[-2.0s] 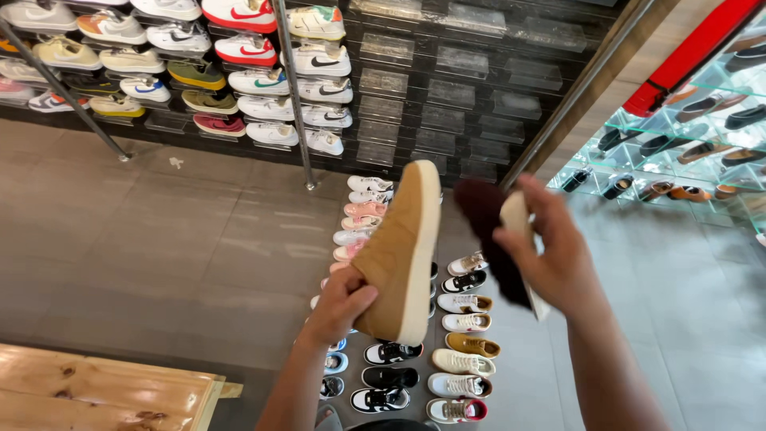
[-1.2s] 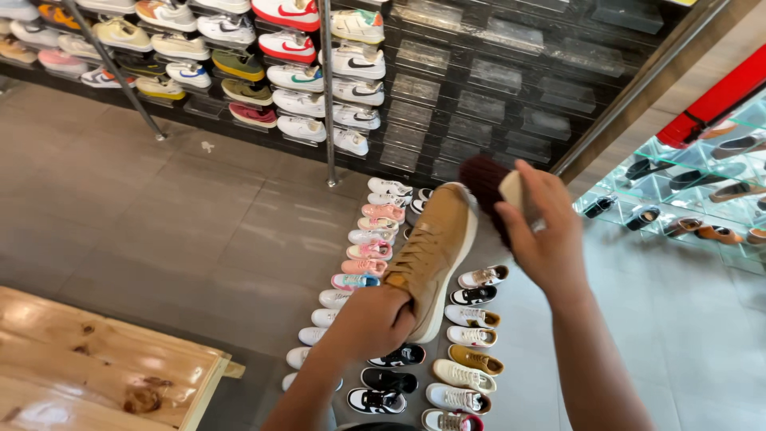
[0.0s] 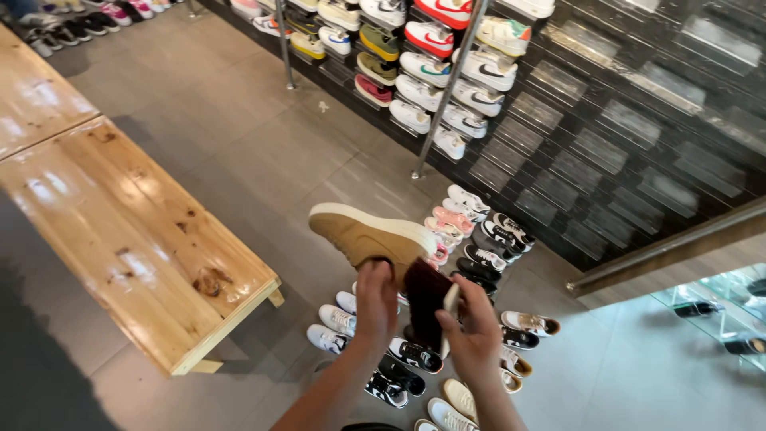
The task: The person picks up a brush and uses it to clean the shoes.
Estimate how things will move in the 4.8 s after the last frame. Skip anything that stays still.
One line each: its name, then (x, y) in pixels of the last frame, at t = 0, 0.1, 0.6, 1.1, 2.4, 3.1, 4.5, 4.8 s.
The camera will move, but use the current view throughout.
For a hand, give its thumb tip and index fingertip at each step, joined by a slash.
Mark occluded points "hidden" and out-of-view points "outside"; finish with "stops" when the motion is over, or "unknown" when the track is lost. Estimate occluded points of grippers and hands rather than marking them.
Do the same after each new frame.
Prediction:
tan sneaker with white sole: (373, 239) (374, 246) (370, 250) (398, 266) (366, 257) (370, 253) (431, 220) (413, 192)
shoe brush with dark bristles: (432, 305) (428, 303) (440, 297) (441, 292) (398, 298) (449, 305) (514, 184) (396, 253)
left hand: (384, 270)/(382, 271) (384, 277)/(382, 260) (365, 280)/(362, 261) (365, 284)/(375, 279) (368, 303)/(367, 317) (357, 283)/(372, 287) (376, 262)/(369, 262) (377, 273)/(371, 257)
right hand: (446, 316)/(459, 283) (443, 296)/(452, 268) (446, 286)/(452, 263) (457, 284)/(462, 255) (420, 298)/(414, 307) (489, 328)/(475, 326) (514, 202)/(530, 168) (412, 288)/(405, 252)

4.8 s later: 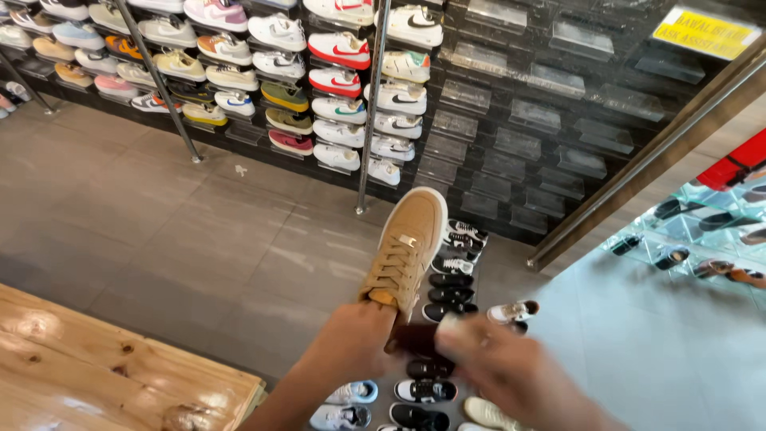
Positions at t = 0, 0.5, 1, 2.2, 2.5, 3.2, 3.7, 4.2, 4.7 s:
tan sneaker with white sole: (405, 255) (443, 273) (429, 300) (400, 358) (409, 305) (433, 260) (426, 243) (438, 235) (387, 236)
shoe brush with dark bristles: (431, 339) (443, 340) (475, 274) (390, 340) (516, 280) (519, 263) (449, 371) (430, 274) (440, 318)
left hand: (401, 355)/(388, 339) (433, 381)/(431, 339) (443, 424)/(416, 360) (407, 383)/(418, 372) (396, 371)/(400, 358) (421, 306)/(408, 314) (412, 290)/(426, 287) (416, 324)/(410, 334) (407, 308)/(407, 313)
right hand: (462, 370)/(443, 336) (472, 355)/(445, 320) (490, 304)/(469, 277) (410, 341)/(381, 327) (505, 266)/(487, 247) (528, 289)/(535, 257) (485, 387)/(454, 368) (471, 302)/(446, 284) (456, 328)/(456, 287)

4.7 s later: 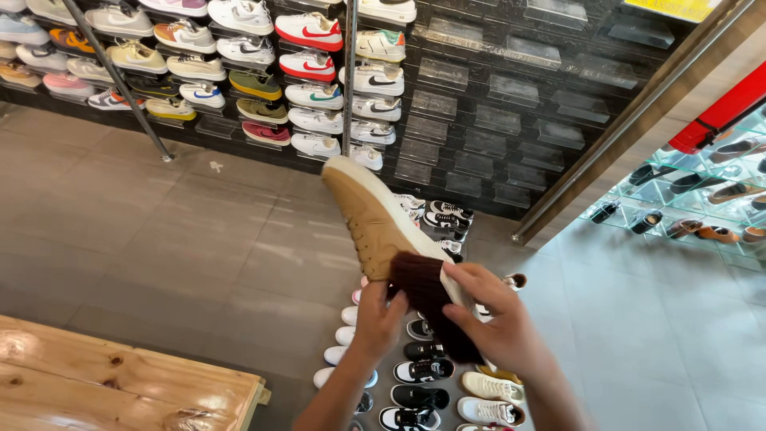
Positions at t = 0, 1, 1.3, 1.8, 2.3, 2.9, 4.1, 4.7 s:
tan sneaker with white sole: (378, 224) (397, 241) (419, 252) (447, 264) (522, 313) (515, 279) (479, 256) (482, 235)
shoe brush with dark bristles: (438, 302) (468, 273) (491, 245) (545, 288) (632, 255) (579, 311) hidden (566, 383)
left hand: (404, 295)/(404, 300) (363, 273)/(384, 259) (388, 296)/(400, 300) (422, 307)/(430, 323) (470, 318)/(500, 301) (482, 313)/(491, 282) (444, 296)/(459, 262) (438, 251)/(464, 240)
right hand: (455, 310)/(453, 270) (487, 269)/(505, 233) (499, 250)/(516, 223) (560, 278)/(541, 263) (632, 304)/(641, 256) (641, 354)/(616, 324) unknown

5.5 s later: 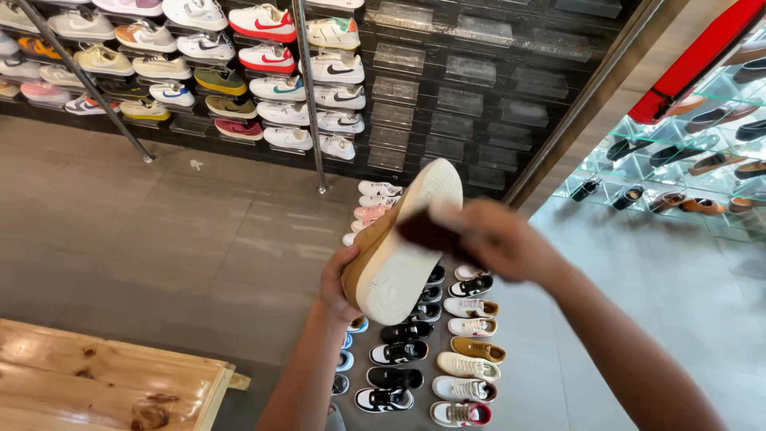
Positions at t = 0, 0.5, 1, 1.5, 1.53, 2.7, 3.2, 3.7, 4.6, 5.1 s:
tan sneaker with white sole: (399, 245) (395, 238) (410, 212) (412, 210) (409, 209) (452, 229) (455, 239) (468, 211) (430, 230) (434, 234)
shoe brush with dark bristles: (438, 232) (406, 336) (405, 320) (417, 307) (422, 339) (451, 292) (465, 322) (481, 259) (506, 293) (540, 229)
left hand: (356, 253)/(391, 241) (368, 264)/(390, 255) (384, 288)/(386, 287) (389, 283)/(384, 287) (388, 281)/(380, 288) (430, 292)/(426, 296) (433, 302)/(442, 294) (442, 281)/(436, 283) (394, 242)/(404, 233) (404, 264)/(403, 272)
right hand: (453, 236)/(427, 233) (448, 354)/(413, 326) (454, 348)/(424, 314) (474, 338)/(439, 309) (483, 353)/(438, 333) (490, 322)/(451, 286) (498, 350)/(464, 316) (520, 304)/(504, 281) (517, 292)/(533, 261) (543, 232)/(559, 202)

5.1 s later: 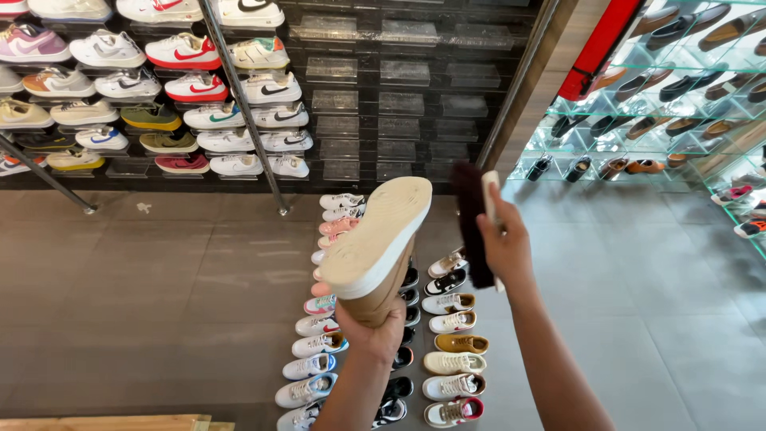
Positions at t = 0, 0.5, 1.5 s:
tan sneaker with white sole: (377, 249) (359, 245) (387, 258)
shoe brush with dark bristles: (479, 226) (432, 334) (462, 417)
left hand: (352, 285)/(352, 294) (337, 293)/(345, 302) (376, 323)/(417, 312)
right hand: (482, 228)/(491, 197) (483, 348)/(464, 345) (521, 406)/(486, 411)

